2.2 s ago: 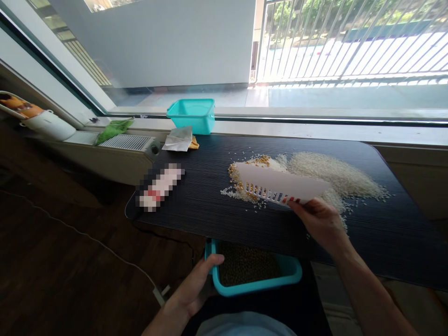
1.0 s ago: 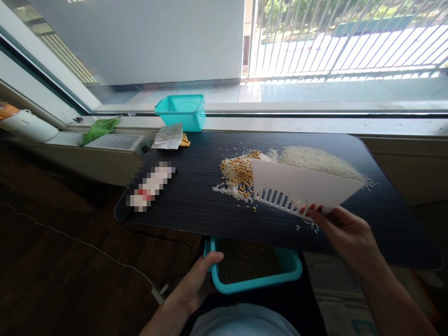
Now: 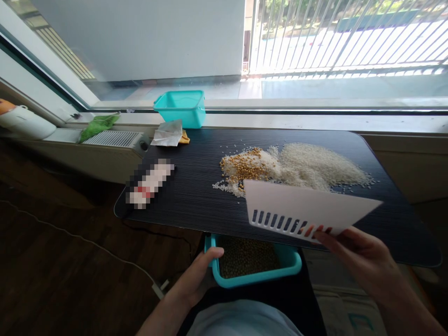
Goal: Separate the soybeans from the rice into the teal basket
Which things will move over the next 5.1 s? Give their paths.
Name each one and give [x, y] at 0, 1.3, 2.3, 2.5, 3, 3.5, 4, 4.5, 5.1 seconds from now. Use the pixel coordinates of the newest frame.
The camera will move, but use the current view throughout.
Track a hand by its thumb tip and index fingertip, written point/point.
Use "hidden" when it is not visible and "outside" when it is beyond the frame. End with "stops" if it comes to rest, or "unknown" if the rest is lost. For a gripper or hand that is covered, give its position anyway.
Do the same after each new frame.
white slotted plastic scraper: [305, 211] [287, 193] [282, 202] [271, 207] [285, 212] [289, 187] [284, 189] [278, 183] [286, 193]
right hand: [316, 233]/[312, 227] [289, 206]/[288, 202] [283, 217]/[283, 212] [274, 221]/[272, 212] [286, 227]/[285, 219] [288, 202]/[289, 199] [286, 202]/[286, 199] [279, 197]/[279, 194] [289, 205]/[287, 203]

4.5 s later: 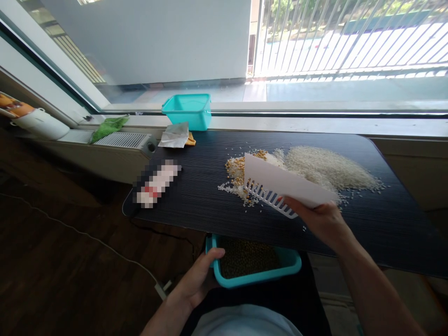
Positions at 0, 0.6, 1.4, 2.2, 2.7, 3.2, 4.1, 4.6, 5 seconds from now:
white slotted plastic scraper: [284, 186] [293, 196] [290, 196] [287, 201] [281, 209] [291, 195] [288, 196] [281, 200] [282, 220]
right hand: [285, 200]/[285, 197] [295, 209]/[293, 207] [292, 211]/[291, 206] [289, 215]/[287, 207] [285, 226]/[281, 216] [291, 209]/[291, 205] [290, 210]/[289, 204] [281, 214]/[281, 208] [287, 234]/[283, 222]

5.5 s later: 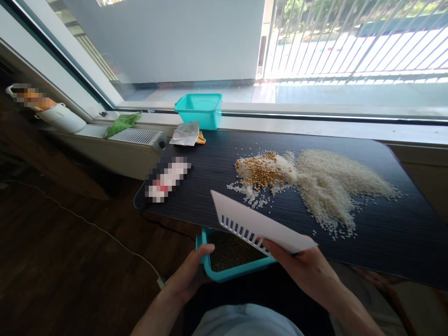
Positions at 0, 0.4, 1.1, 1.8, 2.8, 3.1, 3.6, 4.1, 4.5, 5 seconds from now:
white slotted plastic scraper: [258, 227] [324, 195] [313, 200] [314, 202] [283, 226] [262, 189] [275, 200] [327, 207] [348, 197] [342, 217]
teal basket with beans: [240, 255] [261, 263] [265, 265] [263, 264] [242, 256] [245, 256] [246, 256] [250, 260] [259, 264] [264, 270]
left hand: [214, 243]/[220, 241] [231, 247]/[236, 245] [235, 248]/[239, 246] [234, 247]/[239, 245] [216, 245]/[223, 244] [219, 245]/[224, 243] [220, 244]/[224, 244] [226, 243]/[231, 243] [234, 246]/[238, 244] [236, 254]/[241, 250]
right hand: [266, 242]/[258, 233] [321, 209]/[321, 205] [320, 213]/[314, 207] [318, 215]/[313, 207] [290, 237]/[284, 230] [264, 202]/[260, 198] [271, 216]/[270, 210] [318, 222]/[316, 222] [342, 212]/[339, 217] [358, 234]/[348, 224]

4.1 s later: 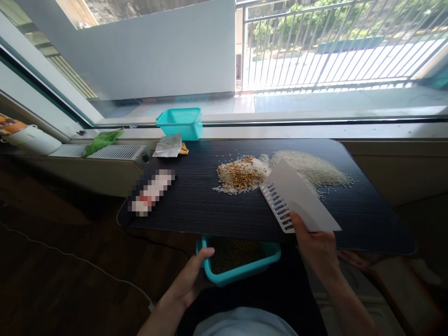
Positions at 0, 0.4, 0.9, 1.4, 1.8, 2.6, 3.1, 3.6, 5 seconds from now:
white slotted plastic scraper: [296, 199] [311, 188] [307, 205] [313, 178] [324, 154] [266, 182] [269, 190] [266, 194] [264, 207]
teal basket with beans: [238, 259] [246, 262] [251, 267] [248, 265] [252, 264] [250, 261] [249, 260] [246, 259] [223, 253]
left hand: [213, 246]/[219, 246] [221, 248]/[226, 247] [223, 255]/[230, 252] [222, 251]/[228, 252] [223, 247]/[224, 244] [220, 247]/[225, 247] [220, 246]/[225, 247] [219, 246]/[224, 248] [199, 244]/[203, 246]
right hand: [290, 213]/[290, 213] [308, 202]/[308, 206] [319, 218]/[313, 211] [325, 186]/[320, 185] [338, 161]/[329, 164] [272, 191]/[268, 187] [276, 199]/[274, 193] [275, 203]/[272, 196] [270, 217]/[268, 211]

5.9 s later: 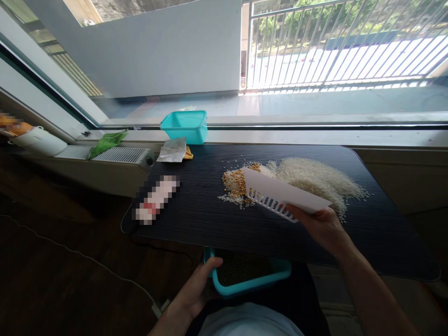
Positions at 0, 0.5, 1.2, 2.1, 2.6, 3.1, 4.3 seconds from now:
white slotted plastic scraper: [280, 194] [287, 204] [281, 204] [274, 211] [247, 223] [275, 199] [277, 199]
right hand: [286, 207]/[285, 202] [292, 218]/[291, 212] [288, 217]/[286, 211] [281, 224]/[278, 218] [258, 233]/[254, 230] [280, 214]/[278, 208] [281, 212]/[280, 208]

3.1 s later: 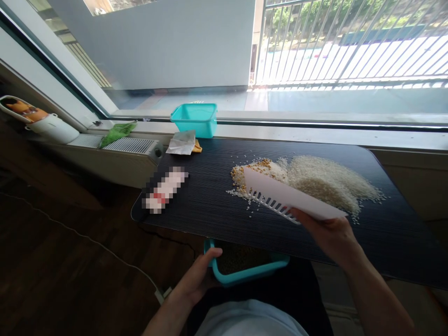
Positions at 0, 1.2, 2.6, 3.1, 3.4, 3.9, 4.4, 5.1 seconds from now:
white slotted plastic scraper: [287, 196] [289, 196] [287, 217] [279, 217] [286, 191] [272, 189] [274, 195] [276, 194]
right hand: [292, 211]/[290, 205] [292, 209]/[291, 205] [293, 230]/[291, 222] [288, 231]/[283, 224] [287, 205]/[287, 200] [276, 203]/[275, 197] [279, 208]/[277, 205] [280, 208]/[279, 206]

